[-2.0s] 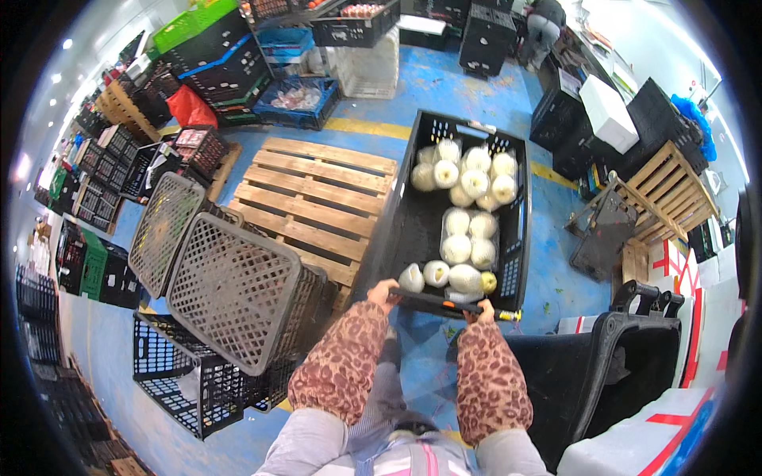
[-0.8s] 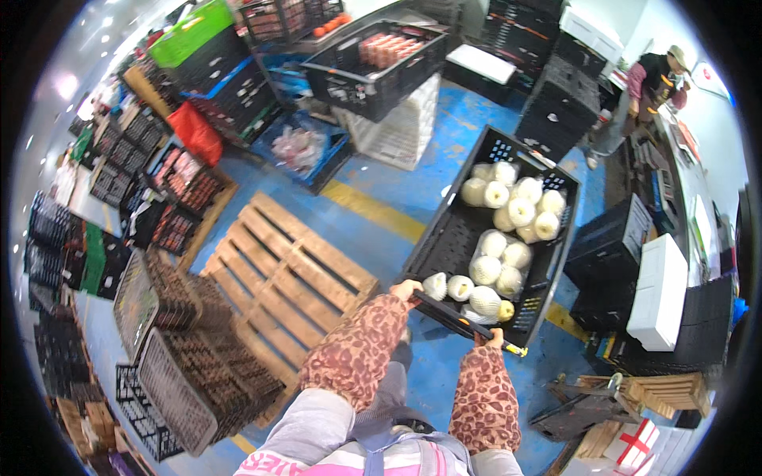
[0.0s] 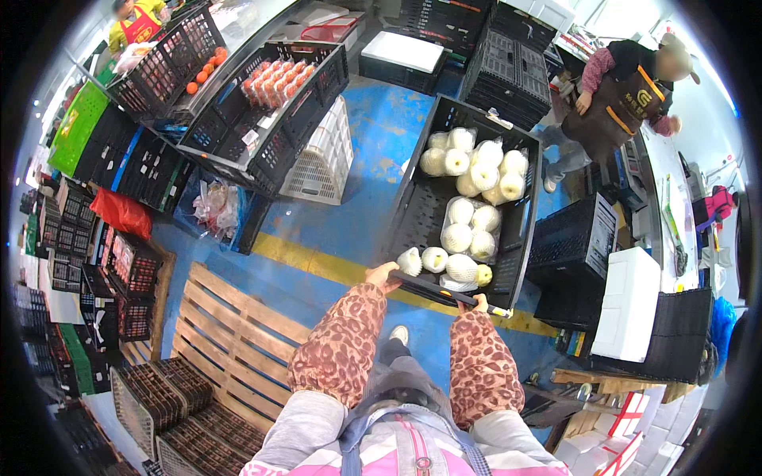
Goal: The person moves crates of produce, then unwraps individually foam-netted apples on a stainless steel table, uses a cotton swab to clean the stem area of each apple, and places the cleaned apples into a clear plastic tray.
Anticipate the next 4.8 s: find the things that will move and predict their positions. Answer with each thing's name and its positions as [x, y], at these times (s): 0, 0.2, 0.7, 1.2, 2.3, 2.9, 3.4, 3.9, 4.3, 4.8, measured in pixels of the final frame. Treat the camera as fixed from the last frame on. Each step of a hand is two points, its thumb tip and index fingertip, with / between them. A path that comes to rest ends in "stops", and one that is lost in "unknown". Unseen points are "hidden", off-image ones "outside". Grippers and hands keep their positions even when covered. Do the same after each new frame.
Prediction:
black crate partly filled with netted fruit: [467, 208] [471, 205] [480, 214] [451, 44] stops
black crate full of netted fruit, with white tag: hidden hidden [412, 209] [478, 125] stops
black crate full of netted fruit: hidden hidden [402, 251] [448, 161] stops
black crate of packaged tomatoes: [264, 113] [264, 113] [264, 113] [264, 113] [274, 122] [273, 123] [268, 125] [267, 132] [266, 156] [274, 189]
left hand: [396, 265]/[393, 268] [371, 258]/[360, 262] [271, 206]/[263, 215] [235, 163]/[232, 165] [223, 191]/[225, 206] [222, 171]/[221, 191] [214, 163]/[216, 183] [247, 167]/[251, 188] [289, 180]/[299, 199] [328, 199]/[335, 204]
right hand: [476, 296]/[473, 299] [484, 291]/[480, 295] [507, 297]/[504, 308] [468, 145]/[477, 143] [318, 67]/[324, 69] [321, 60]/[327, 62] [321, 67]/[328, 66] [280, 80]/[284, 78] [251, 107]/[254, 106] [228, 143]/[230, 143]

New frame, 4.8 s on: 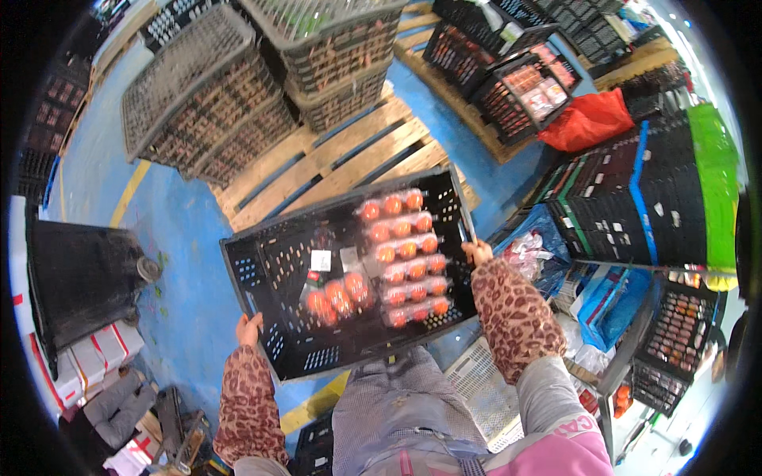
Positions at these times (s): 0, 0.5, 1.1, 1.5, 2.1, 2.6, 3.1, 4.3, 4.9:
black crate of packaged tomatoes: [351, 274] [355, 258] stops
left hand: [259, 313]/[255, 315] [291, 304]/[288, 305] [310, 342]/[315, 347] [345, 330]/[340, 330] [511, 452]/[516, 448] outside outside outside [659, 453]/[657, 445]
right hand: [462, 244]/[465, 247] [431, 210]/[434, 217] [438, 346]/[439, 344] outside/[425, 472] outside outside outside unknown

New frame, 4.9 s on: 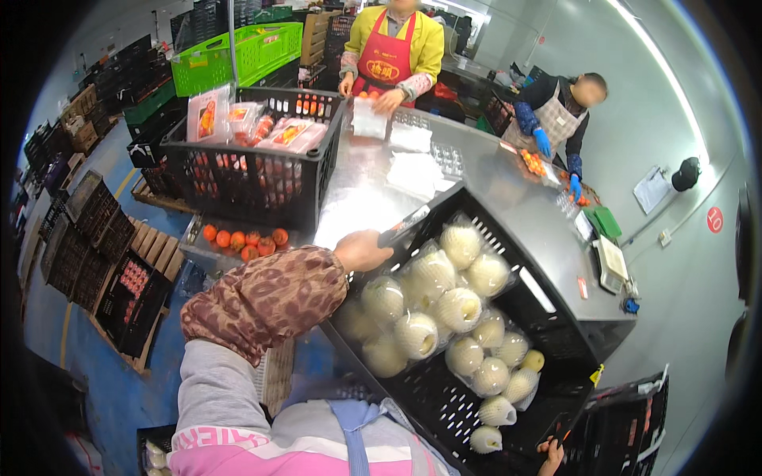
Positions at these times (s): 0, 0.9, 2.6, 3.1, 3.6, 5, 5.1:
black crate partly filled with netted fruit: [458, 339] [439, 195] [447, 230] stops
left hand: [390, 255]/[376, 251] [418, 213]/[422, 213] [347, 353]/[344, 350] [453, 385]/[455, 380] [457, 390]/[459, 377] [439, 355]/[427, 359] [433, 349]/[424, 355]
right hand: [552, 440]/[552, 431] [485, 271]/[488, 269] [459, 424]/[455, 423] outside outside [475, 475]/[470, 466] [476, 470]/[472, 461]

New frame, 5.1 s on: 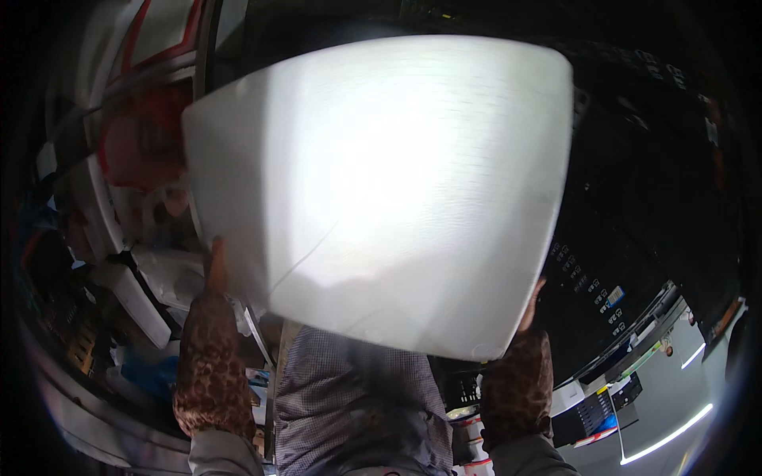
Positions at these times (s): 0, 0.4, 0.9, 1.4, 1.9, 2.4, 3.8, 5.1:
white foam lid: [387, 190] [256, 240] [200, 286] [235, 282] [315, 205] hidden hidden hidden
empty black crate: hidden [395, 146] [440, 187] [435, 150] hidden hidden [437, 158] [437, 158]
left hand: [225, 238]/[244, 238] [198, 324]/[217, 313] [203, 346]/[220, 333] [212, 357]/[227, 343] [237, 346]/[267, 329] [229, 397]/[255, 346] unknown
right hand: [534, 283]/[509, 260] [487, 196]/[483, 175] [520, 248]/[519, 249] [383, 136]/[395, 130] [418, 344]/[409, 300] outside outside [424, 421]/[421, 415]

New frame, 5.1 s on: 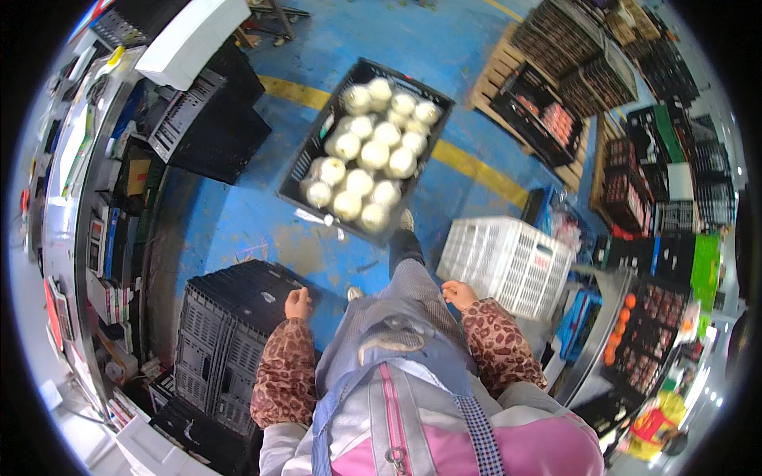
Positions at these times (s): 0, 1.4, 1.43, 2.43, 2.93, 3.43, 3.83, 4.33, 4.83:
black crate full of netted fruit, with white tag: [367, 149] [363, 154] [363, 154] [329, 180] [581, 292] [627, 373] [577, 444] [540, 472] outside
left hand: [303, 287]/[306, 293] [333, 220]/[333, 229] [334, 218]/[334, 228] [318, 274]/[321, 279] [627, 418]/[600, 426] [654, 432]/[640, 441] outside outside [648, 427]/[651, 433]
right hand: [443, 291]/[444, 287] [392, 70]/[401, 75] [392, 70]/[401, 75] [351, 50]/[360, 50] [568, 100]/[571, 106] [685, 218]/[680, 220] [655, 356]/[651, 353] outside/[602, 473] outside

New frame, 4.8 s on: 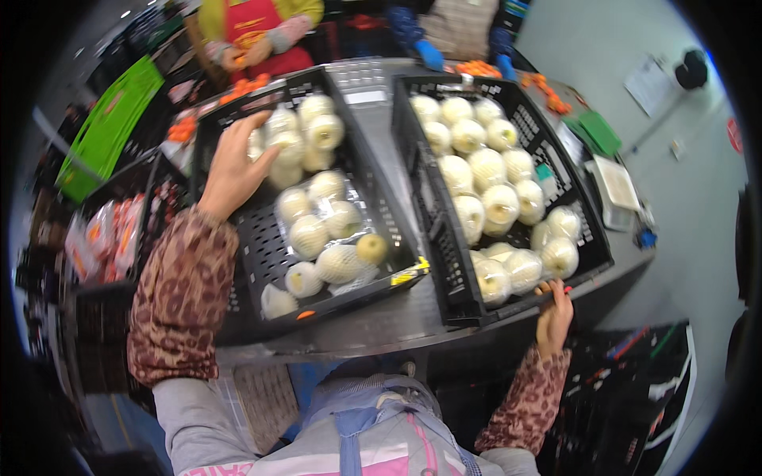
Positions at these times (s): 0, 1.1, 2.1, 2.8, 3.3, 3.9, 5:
black crate partly filled with netted fruit: [307, 208] [251, 308] [263, 431] [250, 426] [223, 469] [193, 451] [212, 449]
black crate full of netted fruit, with white tag: [498, 196] [489, 180] stops
left hand: [272, 153]/[265, 119] [238, 412]/[248, 410] outside outside [195, 469]/[200, 473] [160, 444]/[162, 445] [226, 453]/[234, 458]
right hand: [562, 286]/[561, 285] [325, 391]/[330, 383] [321, 351]/[317, 317] [338, 292]/[359, 301] [333, 444]/[338, 446] [275, 442]/[279, 448] [307, 454]/[302, 452]

